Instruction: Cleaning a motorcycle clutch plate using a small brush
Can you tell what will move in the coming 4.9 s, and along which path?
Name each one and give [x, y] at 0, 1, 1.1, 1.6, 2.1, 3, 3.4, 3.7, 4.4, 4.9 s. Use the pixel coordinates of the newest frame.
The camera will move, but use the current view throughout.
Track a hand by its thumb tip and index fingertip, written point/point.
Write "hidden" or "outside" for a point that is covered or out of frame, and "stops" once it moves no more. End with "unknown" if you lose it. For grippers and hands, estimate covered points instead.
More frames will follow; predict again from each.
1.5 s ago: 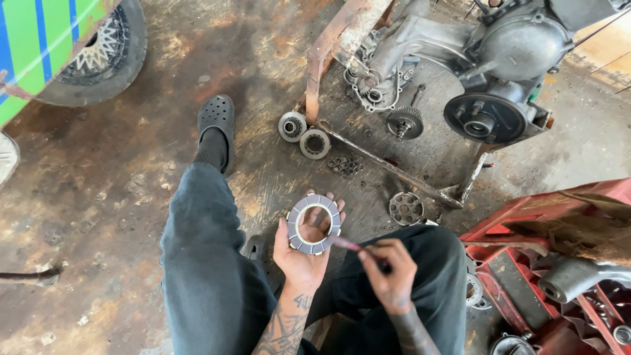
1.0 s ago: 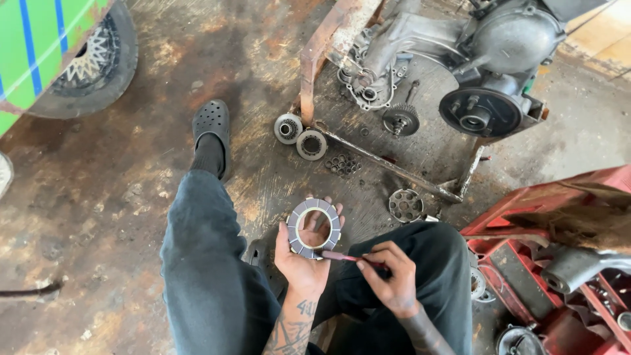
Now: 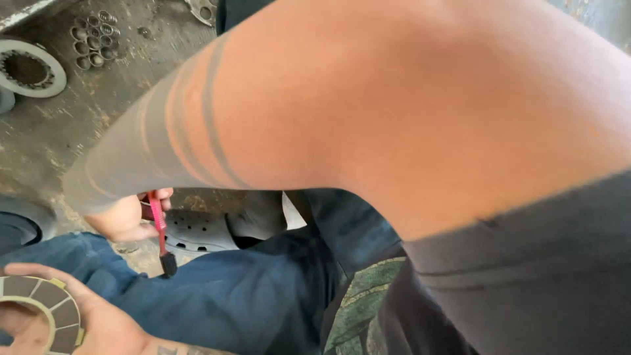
small red brush: [161, 229] outside [126, 340] outside outside outside outside [84, 330] [63, 341] [20, 280]
right hand: [174, 267]/[175, 249] [159, 350]/[157, 341] [155, 343]/[157, 330] outside outside outside outside/[74, 354] [107, 321]/[108, 306] [93, 328]/[84, 314] [71, 276]/[66, 265]

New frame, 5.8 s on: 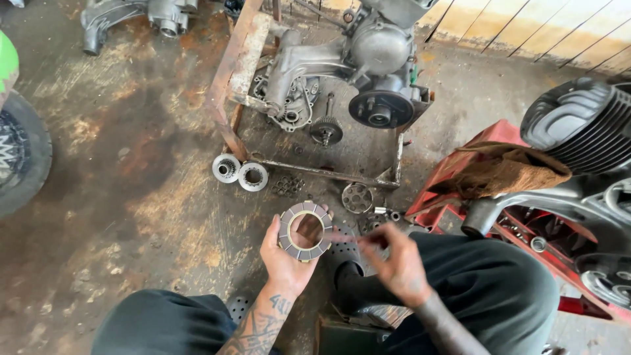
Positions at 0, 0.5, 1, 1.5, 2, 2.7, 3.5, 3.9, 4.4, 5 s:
round clutch friction plate: [306, 231] [307, 235] [303, 237] [304, 242] [308, 242] stops
small red brush: [355, 239] [352, 247] [363, 235] [362, 240] [357, 261] [373, 241] [375, 231] [352, 271] [374, 239] [374, 239]
left hand: [276, 218]/[311, 205] [274, 223]/[313, 208] [268, 227]/[305, 207] [273, 229]/[313, 214] [275, 230]/[321, 218] [277, 224]/[319, 218] [279, 230]/[320, 220] [281, 230]/[321, 219] [285, 234]/[324, 223] [278, 229]/[318, 217]
right hand: [362, 249]/[370, 239] [362, 253]/[371, 248] [374, 248]/[381, 243] [371, 253]/[374, 244] [365, 263]/[369, 257] [380, 249]/[386, 246] [383, 250]/[389, 241] [370, 271]/[373, 260] [379, 257]/[385, 248] [379, 252]/[385, 244]

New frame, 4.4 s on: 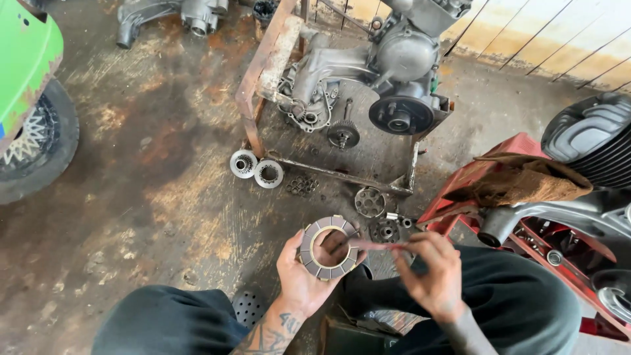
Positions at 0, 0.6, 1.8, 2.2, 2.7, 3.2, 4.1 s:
round clutch friction plate: [329, 248] [327, 246] [330, 247] [331, 247] [326, 251] [324, 253] [323, 263]
small red brush: [388, 246] [388, 245] [377, 273] [386, 259] [365, 278] [382, 261] [369, 284]
left hand: [301, 235]/[340, 226] [295, 229]/[334, 220] [297, 228]/[341, 220] [301, 232]/[342, 222] [296, 236]/[337, 227] [294, 238]/[336, 228] [295, 245]/[331, 235]
right hand: [393, 263]/[399, 255] [393, 259]/[399, 251] [390, 271]/[396, 265] [391, 268]/[397, 261] [379, 279]/[384, 270] [390, 267]/[395, 259] [382, 282]/[389, 276]

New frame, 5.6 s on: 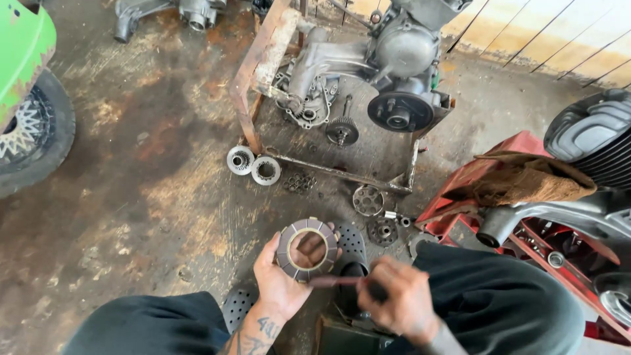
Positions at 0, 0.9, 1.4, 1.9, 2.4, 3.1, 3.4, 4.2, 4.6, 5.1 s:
round clutch friction plate: [307, 249] [312, 248] [317, 254] [314, 254] [311, 254] [316, 257] [311, 255] [314, 255] stops
small red brush: [355, 280] [370, 255] [360, 276] [379, 249] [351, 274] [381, 252] [373, 248] [367, 262] [386, 244] [381, 246]
left hand: [278, 234]/[317, 225] [282, 232]/[322, 223] [286, 234]/[325, 225] [284, 237]/[323, 229] [280, 237]/[320, 230] [286, 240]/[326, 230] [281, 239]/[322, 230] [287, 238]/[325, 231] stops
right hand: [367, 285]/[374, 282] [376, 262]/[384, 261] [377, 280]/[383, 275] [383, 268]/[388, 264] [364, 280]/[370, 278] [387, 270]/[391, 262] [378, 265]/[384, 261] [372, 271]/[376, 264] [388, 261]/[392, 255] [384, 262]/[389, 255]

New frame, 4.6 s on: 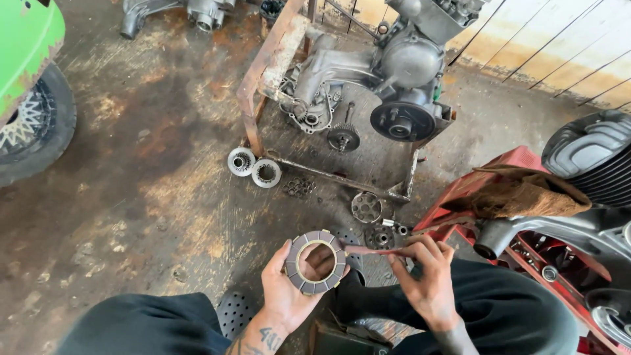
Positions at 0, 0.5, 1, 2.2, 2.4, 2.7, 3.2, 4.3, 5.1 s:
round clutch friction plate: [315, 262] [316, 262] [317, 265] [320, 269] [322, 269] [323, 270] [325, 272] [330, 278] [333, 278]
small red brush: [385, 251] [379, 253] [365, 267] [363, 261] [366, 257] [361, 261] [361, 260] [355, 270] [365, 260]
left hand: [289, 242]/[328, 238] [289, 241]/[329, 238] [293, 245]/[330, 241] [298, 246]/[335, 243] [299, 246]/[335, 244] [300, 246]/[337, 246] [302, 247]/[343, 249] [305, 252]/[346, 261] [319, 254]/[357, 253]
right hand: [386, 268]/[390, 262] [381, 269]/[386, 262] [373, 274]/[378, 268] [370, 265]/[377, 261] [372, 264]/[379, 258] [370, 266]/[378, 262] [368, 265]/[378, 261] [368, 273]/[373, 266] [370, 269]/[377, 262]

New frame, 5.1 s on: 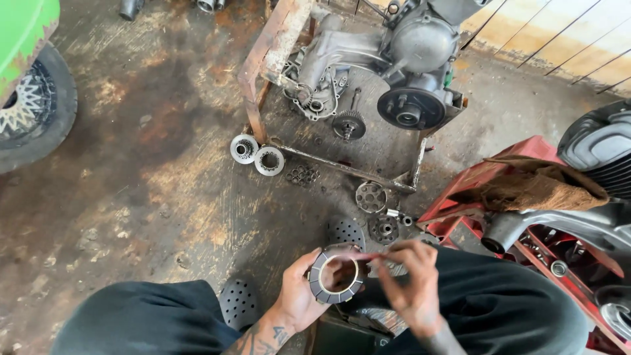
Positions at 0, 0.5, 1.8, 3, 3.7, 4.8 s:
round clutch friction plate: [336, 274] [341, 280] [332, 268] [306, 249] [319, 260] [344, 284]
small red brush: [369, 256] [373, 256] [354, 265] [354, 276] [385, 251] [366, 268]
left hand: [322, 250]/[361, 250] [329, 256]/[360, 252] [310, 242]/[345, 234] [276, 236]/[314, 220] [290, 242]/[331, 233] [328, 257]/[360, 252]
right hand: [374, 266]/[381, 259] [379, 267]/[388, 261] [357, 278]/[363, 271] [367, 279]/[372, 272] [387, 265]/[392, 259] [378, 271]/[386, 267]

